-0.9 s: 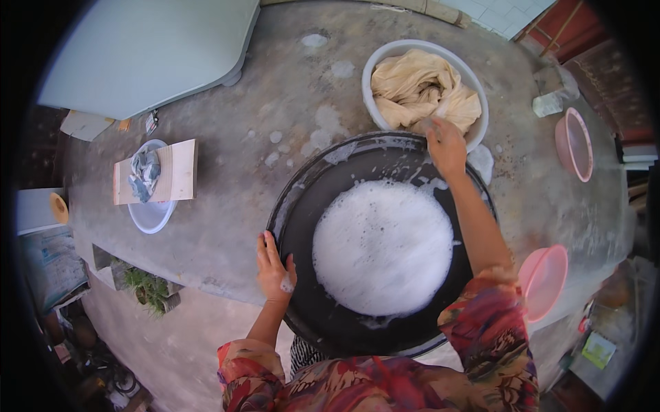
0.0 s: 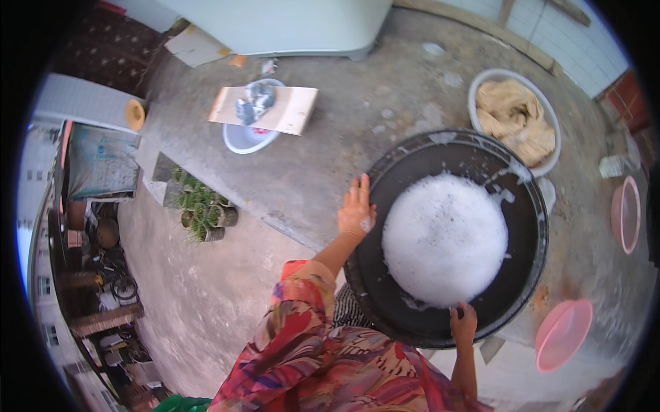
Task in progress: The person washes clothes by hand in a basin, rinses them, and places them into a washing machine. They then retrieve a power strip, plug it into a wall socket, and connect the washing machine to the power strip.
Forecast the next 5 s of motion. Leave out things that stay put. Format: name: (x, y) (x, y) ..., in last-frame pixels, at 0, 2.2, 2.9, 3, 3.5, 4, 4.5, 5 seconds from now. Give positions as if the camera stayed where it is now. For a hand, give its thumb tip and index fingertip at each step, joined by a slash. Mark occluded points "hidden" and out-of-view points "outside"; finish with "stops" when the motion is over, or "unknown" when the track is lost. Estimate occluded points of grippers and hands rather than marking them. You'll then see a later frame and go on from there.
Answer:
left hand: (372, 206)/(363, 176) outside outside outside outside outside outside outside
right hand: (454, 311)/(460, 304) outside outside outside outside outside outside outside

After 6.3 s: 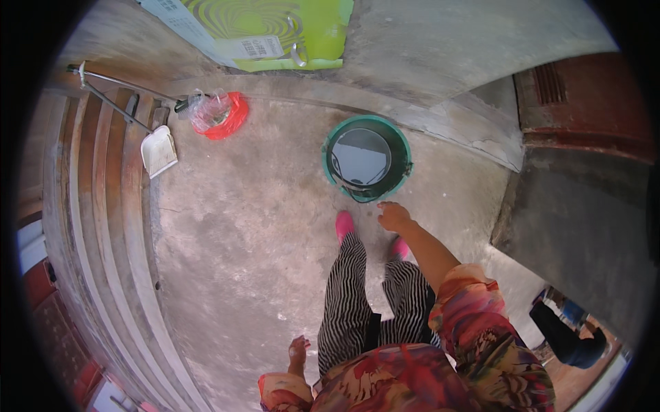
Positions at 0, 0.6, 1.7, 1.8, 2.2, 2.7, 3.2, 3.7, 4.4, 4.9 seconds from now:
green plastic bucket: (366, 158) (363, 158) (542, 178) (548, 166) (569, 103) (562, 17) outside outside outside outside
left hand: (302, 338)/(304, 336) (325, 350)/(325, 348) (466, 141)/(461, 139) (503, 115)/(498, 114) (535, 81)/(528, 87) (543, 4)/(546, 16) outside outside outside outside
right hand: (380, 217)/(381, 206) (359, 196)/(367, 194) (559, 166)/(553, 184) (567, 159)/(563, 175) (590, 97)/(591, 111) unknown

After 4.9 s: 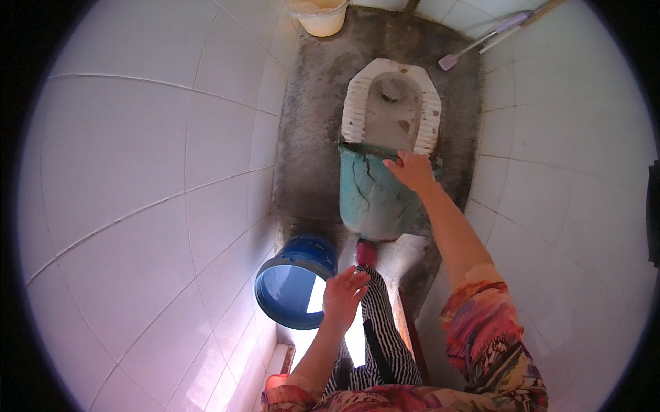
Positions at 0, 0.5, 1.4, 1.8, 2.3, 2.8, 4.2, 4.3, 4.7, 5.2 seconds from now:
green plastic bucket: (385, 188) (384, 178) (385, 179) (384, 214) (391, 321) (366, 368) hidden hidden hidden outside
left hand: (338, 276)/(355, 268) (326, 299)/(344, 291) (325, 309)/(341, 300) (314, 349)/(325, 335) (260, 406)/(264, 393) outside outside outside outside outside
right hand: (387, 161)/(403, 165) (392, 137)/(409, 144) (388, 135)/(403, 134) (393, 196)/(409, 200) (400, 325)/(425, 312) outside/(403, 389) outside/(266, 408) outside/(265, 408) outside outside

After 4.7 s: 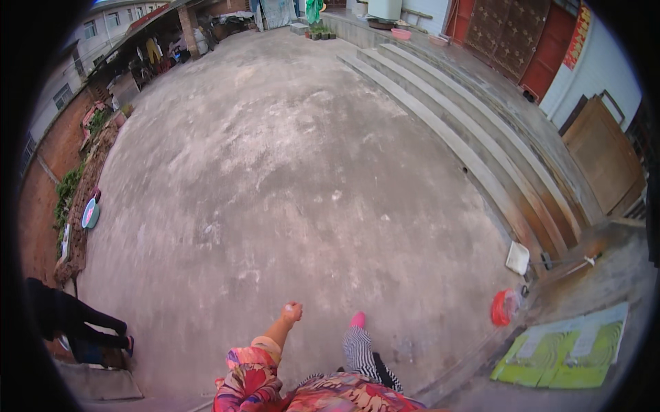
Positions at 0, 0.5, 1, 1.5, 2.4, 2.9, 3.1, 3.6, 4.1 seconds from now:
green plastic bucket: hidden (440, 265) (413, 146) (377, 94) (359, 58) (355, 40) (355, 32) (354, 21) (351, 24)
left hand: (300, 305)/(300, 307) (249, 240)/(251, 241) (278, 134)/(277, 137) (271, 125)/(270, 128) (290, 66)/(289, 68) (295, 49)/(294, 50) (308, 39)/(308, 40) (318, 39)/(317, 39) (330, 33)/(330, 35)
right hand: (457, 373)/(450, 385) (467, 263)/(463, 278) (440, 129)/(443, 140) (392, 85)/(396, 90) (370, 53)/(370, 56) (365, 36)/(365, 38) (363, 28)/(363, 31) (357, 21)/(357, 22) (353, 25)/(353, 26)

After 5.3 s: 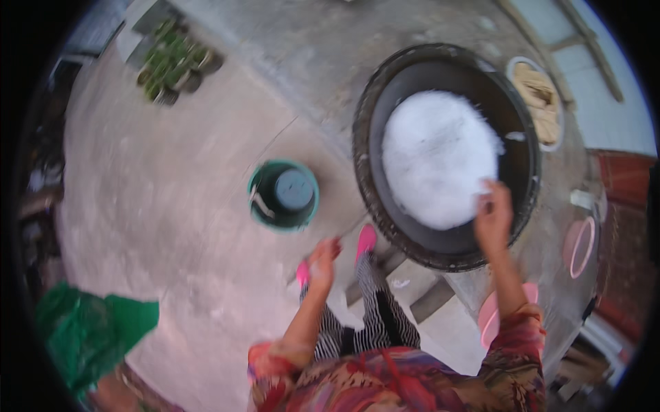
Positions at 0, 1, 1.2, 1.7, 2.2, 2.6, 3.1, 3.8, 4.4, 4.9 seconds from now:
large black basin: (445, 158) (446, 161) (446, 162) (450, 163) (447, 164) (445, 165) (446, 167) (445, 169) (449, 169) (453, 172)
left hand: (324, 248)/(335, 245) (374, 216)/(369, 222) (369, 213)/(365, 219) (351, 207)/(353, 216) (349, 210)/(358, 214) (348, 215)/(356, 216) (352, 219)/(361, 220) (357, 218)/(365, 218) (361, 214)/(370, 216) (364, 211)/(375, 215)
right hand: (465, 207)/(469, 189) (534, 177)/(535, 183) (537, 179)/(539, 189) (558, 186)/(563, 190) (563, 174)/(573, 175) (564, 171)/(572, 170) (563, 168)/(576, 163) (562, 174)/(575, 168) (576, 187)/(575, 177) (572, 217)/(573, 198)

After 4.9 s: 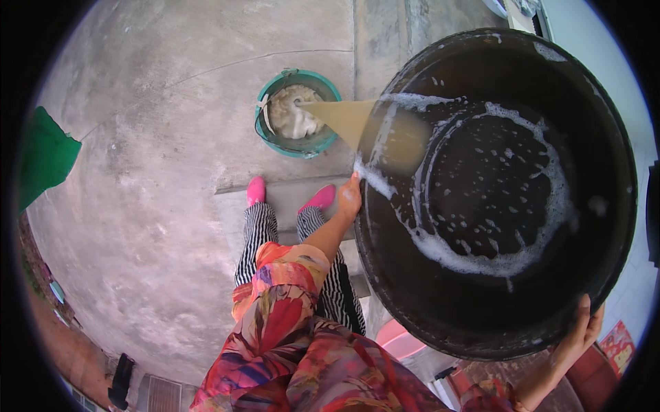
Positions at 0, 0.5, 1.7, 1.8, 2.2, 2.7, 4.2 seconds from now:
large black basin: (496, 194) (500, 189) (443, 185) (439, 184) (438, 181) (475, 201) (497, 176)
green plastic bucket: (299, 113) (299, 113) (299, 113) (299, 113) (299, 113) (299, 113) (163, 208)
left hand: (355, 173)/(360, 185) (357, 175)/(363, 180) (374, 193)/(371, 200) (379, 196)/(376, 202) (384, 203)/(379, 205) (278, 162)/(282, 171) (167, 218)/(171, 225)
right hand: (588, 298)/(590, 284) (581, 316)/(590, 297) (516, 263)/(514, 261) (510, 259)/(508, 258) (503, 247)/(520, 241) (394, 227)/(421, 205) (431, 215)/(447, 194)

